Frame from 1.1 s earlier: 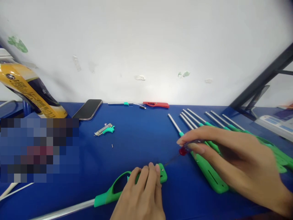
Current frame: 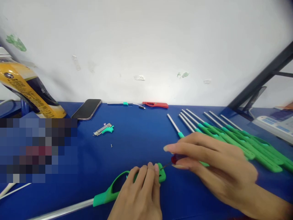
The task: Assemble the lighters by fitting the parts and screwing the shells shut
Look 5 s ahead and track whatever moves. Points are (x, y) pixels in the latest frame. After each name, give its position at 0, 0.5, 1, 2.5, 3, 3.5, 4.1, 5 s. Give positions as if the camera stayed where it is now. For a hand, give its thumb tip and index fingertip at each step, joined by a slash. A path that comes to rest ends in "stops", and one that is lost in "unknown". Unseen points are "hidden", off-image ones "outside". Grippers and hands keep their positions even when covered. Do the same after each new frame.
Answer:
small screwdriver with red and purple handle: (174, 159) (169, 158) (170, 162) (170, 158) (170, 158) (171, 154) (169, 155) (171, 157)
left hand: (148, 188)/(160, 170) (150, 186)/(160, 170) (154, 182)/(160, 169) (155, 182)/(159, 168) (154, 184)/(159, 169) stops
right hand: (179, 158)/(167, 148) (174, 155)/(155, 139) (175, 158)/(158, 152) (173, 156)/(160, 140) (177, 150)/(157, 141) (172, 154)/(162, 144) (178, 149)/(158, 134) (177, 149)/(166, 155)

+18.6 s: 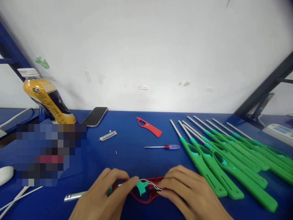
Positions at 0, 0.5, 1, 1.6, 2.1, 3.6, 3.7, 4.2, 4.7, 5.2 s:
teal plastic trigger: (142, 186) hidden hidden (133, 186) (133, 186) (133, 186) (133, 186) (133, 186) (133, 187) (136, 189)
open red lighter shell half: (150, 191) (150, 192) (145, 201) (144, 203) (142, 203) (142, 202) (142, 202) (143, 201) (142, 201) (145, 197)
metal nozzle tube with teal collar and wires: (110, 190) hidden hidden (106, 206) (107, 206) (107, 206) (107, 206) (107, 206) (107, 207) (109, 205)
right hand: (162, 190)/(158, 189) (166, 183)/(155, 180) (158, 189)/(150, 187) (157, 194)/(149, 194) (154, 196)/(149, 193) (157, 192)/(150, 191) (157, 191)/(151, 190) (158, 191)/(151, 189) (157, 184)/(151, 180) (162, 196)/(157, 195)

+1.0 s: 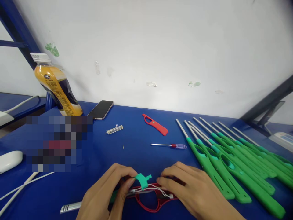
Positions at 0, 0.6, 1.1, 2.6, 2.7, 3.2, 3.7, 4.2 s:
right hand: (167, 185)/(158, 183) (166, 190)/(156, 189) (165, 191)/(156, 188) (167, 188)/(158, 187) (168, 188)/(158, 186) (167, 188)/(159, 185) (167, 180)/(159, 176) (171, 192)/(166, 191)

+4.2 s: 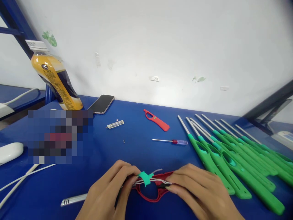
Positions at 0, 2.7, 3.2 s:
right hand: (171, 187)/(166, 185) (175, 193)/(168, 195) (170, 193)/(169, 193)

